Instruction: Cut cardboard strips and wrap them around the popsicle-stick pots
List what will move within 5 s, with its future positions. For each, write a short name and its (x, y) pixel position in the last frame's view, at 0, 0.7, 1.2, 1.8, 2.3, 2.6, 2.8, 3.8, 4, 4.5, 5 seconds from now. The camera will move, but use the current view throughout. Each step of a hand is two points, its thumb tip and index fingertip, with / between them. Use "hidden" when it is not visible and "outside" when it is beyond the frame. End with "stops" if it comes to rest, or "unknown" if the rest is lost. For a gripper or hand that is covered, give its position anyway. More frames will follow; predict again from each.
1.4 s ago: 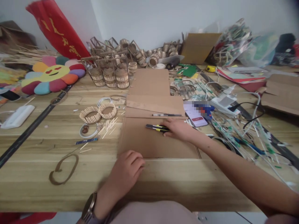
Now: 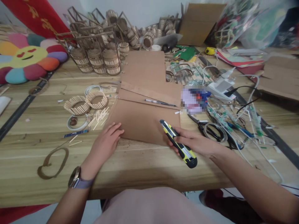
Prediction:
yellow and black utility knife: (180, 145) (152, 135) (151, 136) (147, 137) (144, 136) (145, 137) (146, 137) (149, 138) (149, 138) (152, 139) (155, 140)
left hand: (119, 136)/(123, 132) (142, 121)/(140, 110) stops
right hand: (171, 140)/(169, 138) (150, 138)/(153, 138) (149, 138)/(153, 139) (148, 138)/(147, 138) (147, 141)/(145, 141) (148, 141)/(147, 141) unknown

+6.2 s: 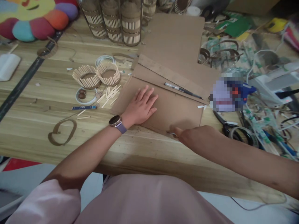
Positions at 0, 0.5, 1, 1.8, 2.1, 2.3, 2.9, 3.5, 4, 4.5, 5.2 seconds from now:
yellow and black utility knife: (175, 134) (179, 135) (186, 139) (198, 145) (202, 148) (204, 149) (208, 151) (167, 130) (161, 129) (164, 130) (194, 144)
right hand: (189, 137)/(173, 129) (193, 138)/(177, 130) (194, 141)/(183, 133) (214, 146)/(195, 138) (218, 150)/(205, 148) unknown

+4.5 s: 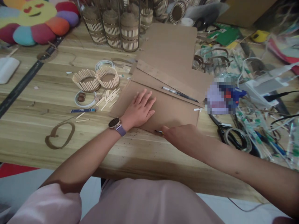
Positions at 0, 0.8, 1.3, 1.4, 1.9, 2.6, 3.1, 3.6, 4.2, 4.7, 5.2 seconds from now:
yellow and black utility knife: (162, 133) (192, 146) (209, 154) (210, 156) (201, 148) (149, 133) (148, 134) (147, 134) (146, 133) (145, 134) (149, 134)
brown cardboard sheet: (163, 100) (163, 100) (163, 100) (163, 100) (167, 103) (169, 108) stops
left hand: (153, 111)/(155, 99) (153, 111)/(155, 100) (153, 111)/(155, 99) (151, 108)/(153, 97) (126, 114)/(125, 110) (146, 113)/(148, 105) (146, 112)/(148, 104) (148, 93)/(148, 97) (150, 104)/(152, 95) (149, 114)/(151, 100) (149, 115)/(151, 103)
right hand: (174, 135)/(168, 134) (208, 147)/(191, 139) (210, 156)/(206, 152) (211, 156)/(206, 152) (197, 150)/(199, 149) (150, 136)/(153, 133) (152, 134)/(154, 135) (150, 134)/(153, 136) (154, 135)/(153, 136) (159, 135)/(151, 134) (163, 134)/(155, 135)

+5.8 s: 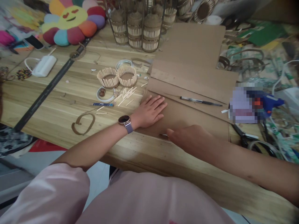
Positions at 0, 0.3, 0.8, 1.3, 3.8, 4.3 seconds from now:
yellow and black utility knife: (167, 136) (175, 138) (184, 141) (222, 146) (182, 137) (146, 128)
right hand: (182, 135)/(173, 138) (188, 139)/(180, 139) (201, 142)/(187, 141) (210, 142)/(208, 138) (176, 137)/(175, 136) (146, 129)/(151, 128)

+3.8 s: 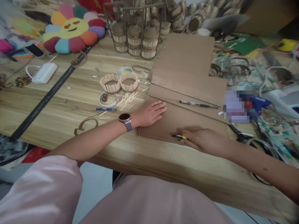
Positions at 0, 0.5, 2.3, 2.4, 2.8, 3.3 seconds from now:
yellow and black utility knife: (185, 138) (145, 131) hidden (150, 130) (139, 130) (142, 129)
right hand: (180, 139)/(178, 138) (150, 132)/(154, 131) unknown

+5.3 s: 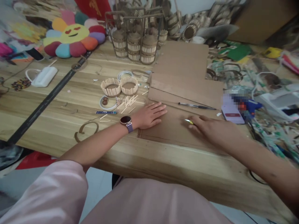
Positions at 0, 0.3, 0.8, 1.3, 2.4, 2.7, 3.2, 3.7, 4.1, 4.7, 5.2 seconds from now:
yellow and black utility knife: hidden (190, 122) (206, 123) (206, 123) (206, 123) (206, 123) (206, 123) (206, 123) (191, 119) (168, 138) (171, 139)
left hand: (161, 121)/(166, 112) (160, 119)/(162, 112) (166, 146)/(167, 127) (162, 129)/(171, 123) (176, 142)/(176, 123) (176, 142)/(175, 125) (149, 137)/(147, 143) (148, 133)/(142, 138) (146, 134)/(142, 139) stops

